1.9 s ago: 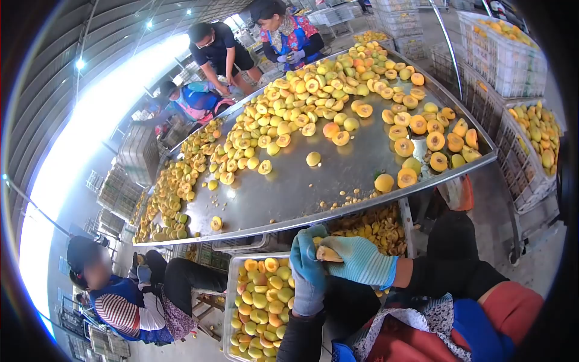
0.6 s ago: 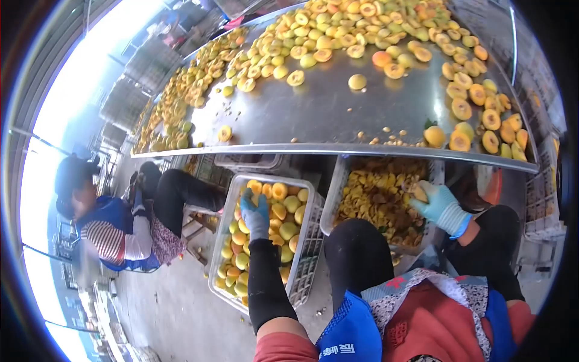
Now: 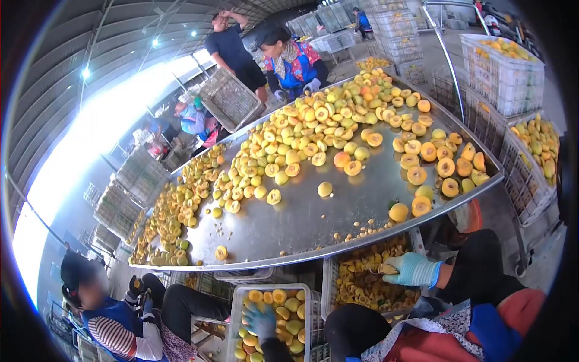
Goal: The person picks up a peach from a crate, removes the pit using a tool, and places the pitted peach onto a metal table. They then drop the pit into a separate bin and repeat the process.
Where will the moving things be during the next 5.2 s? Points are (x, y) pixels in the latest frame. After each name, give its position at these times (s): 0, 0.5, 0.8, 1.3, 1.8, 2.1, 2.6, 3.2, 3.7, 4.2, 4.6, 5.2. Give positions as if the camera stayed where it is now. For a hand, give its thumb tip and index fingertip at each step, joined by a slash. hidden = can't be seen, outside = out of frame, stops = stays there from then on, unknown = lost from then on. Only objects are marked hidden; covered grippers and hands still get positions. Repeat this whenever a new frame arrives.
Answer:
wooden-handled pitting tool: (387, 269) (401, 274) (414, 270) (414, 235) (396, 252) (395, 261) (390, 281) (392, 277) (381, 278) (397, 270) (414, 251) (398, 248)
yellow peach half: (398, 213) (398, 213) (401, 210) (370, 224) (380, 244) (376, 250) (359, 251) hidden hidden hidden hidden hidden
yellow peach half: (421, 206) (421, 206) (421, 206) (421, 206) (421, 206) (421, 206) (421, 206) (421, 206) (421, 206) (421, 207) (390, 199) (383, 247)
left hand: (268, 306)/(249, 304) (300, 232)/(291, 223) (416, 212)/(414, 197) (370, 209)/(379, 201) (380, 228)/(393, 228) (378, 235)/(391, 239) (343, 242)/(362, 241) (235, 359)/(234, 360) (246, 339)/(234, 337) (418, 201)/(411, 191) (396, 192)/(392, 185) (367, 238)/(385, 226)
right hand: (385, 280)/(388, 270) (406, 283)/(407, 274) (423, 276)/(421, 268) (414, 246)/(415, 234) (397, 263)/(396, 252) (393, 274)/(393, 277) (395, 292)/(395, 290) (392, 284)/(397, 275) (384, 287)/(386, 277) (404, 278)/(407, 271) (416, 259)/(417, 248) (399, 261)/(405, 249)

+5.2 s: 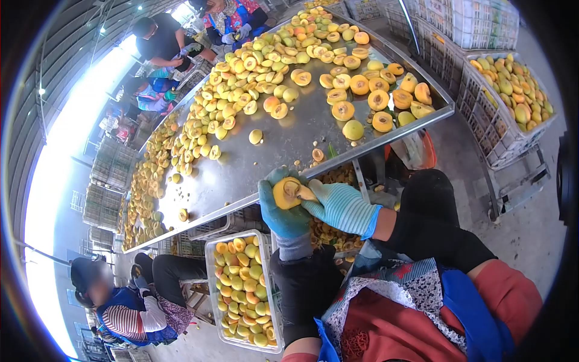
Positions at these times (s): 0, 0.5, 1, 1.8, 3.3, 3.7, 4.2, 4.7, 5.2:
wooden-handled pitting tool: (304, 193) (304, 206) (307, 212) (305, 220) (322, 219) (310, 215) (316, 204) (328, 167) (306, 192)
yellow peach half: (287, 193) (288, 200) (295, 202) (295, 205) hidden hidden hidden hidden hidden
yellow peach half: (280, 111) (280, 111) (280, 111) (280, 111) (280, 111) (280, 111) (280, 111) (293, 126) (279, 194)
left hand: (258, 187)/(279, 173) (258, 190)/(285, 186) (273, 180)/(296, 190) (269, 189)/(295, 199) (214, 248)/(209, 245) (211, 249)/(208, 245) (259, 109)/(254, 104) (297, 126)/(297, 115) (248, 191)/(272, 172)
right hand: (305, 207)/(315, 193) (303, 217)/(307, 209) (302, 222)/(304, 220) (301, 230)/(313, 239) (321, 226)/(329, 217) (310, 223)/(318, 214) (319, 214)/(326, 204) (325, 178)/(328, 167) (305, 204)/(314, 192)

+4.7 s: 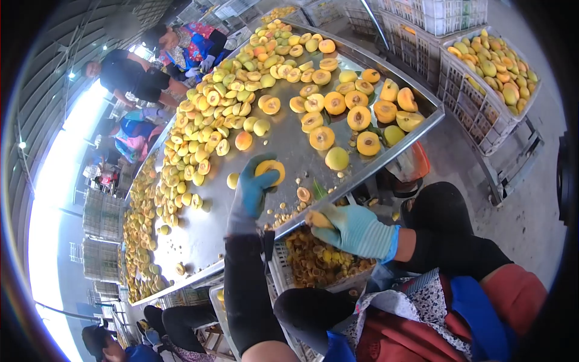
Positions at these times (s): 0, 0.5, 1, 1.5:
wooden-handled pitting tool: (318, 220) (299, 249) (293, 259) (298, 269)
yellow peach half: (270, 172) (270, 255) (276, 259) (282, 263)
left hand: (275, 173)/(272, 158) (237, 262)/(257, 235) (238, 264)/(272, 245) (247, 257)/(285, 253)
right hand: (316, 234)/(317, 218) (300, 263)/(307, 247) (293, 271)/(296, 261) (296, 282)/(306, 288)

